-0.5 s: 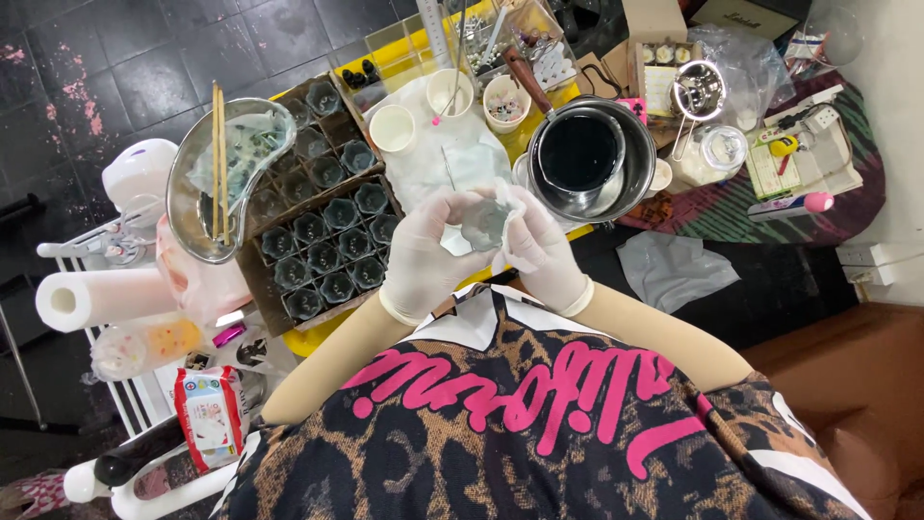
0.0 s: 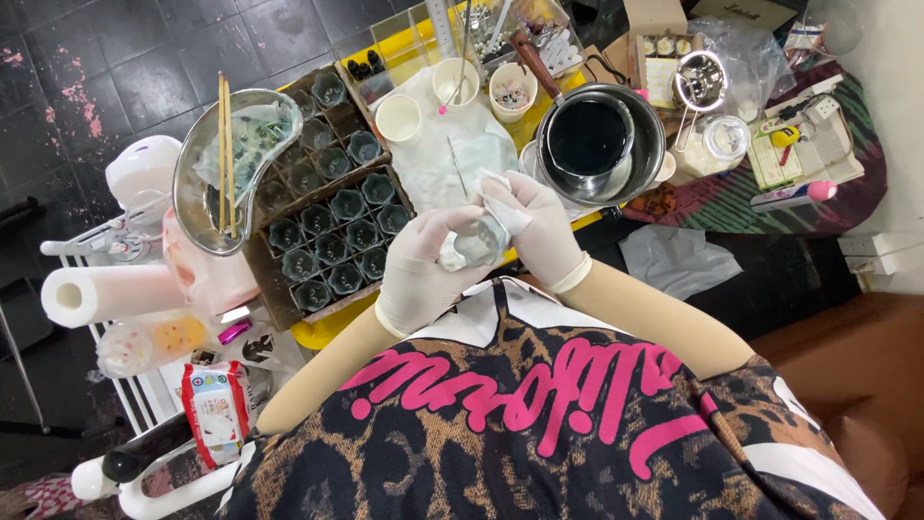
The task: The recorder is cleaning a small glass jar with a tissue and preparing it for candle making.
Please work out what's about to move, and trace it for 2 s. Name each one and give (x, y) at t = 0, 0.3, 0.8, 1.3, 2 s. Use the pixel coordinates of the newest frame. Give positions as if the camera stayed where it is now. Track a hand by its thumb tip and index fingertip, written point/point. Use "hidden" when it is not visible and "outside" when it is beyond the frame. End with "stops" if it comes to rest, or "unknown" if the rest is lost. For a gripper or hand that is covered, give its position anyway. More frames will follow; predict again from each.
small glass jar: (478, 241) (472, 251) (475, 256) (468, 250) (457, 231)
white tissue: (502, 207) (508, 215) (499, 226) (504, 233) (492, 207)
left hand: (487, 264)/(476, 215) (480, 267)/(478, 220) (485, 273)/(474, 226) (485, 264)/(469, 223) (467, 263)/(441, 183)
right hand: (491, 185)/(478, 197) (468, 236)/(461, 193) (486, 200)/(453, 201) (500, 189)/(447, 209) (502, 211)/(474, 169)

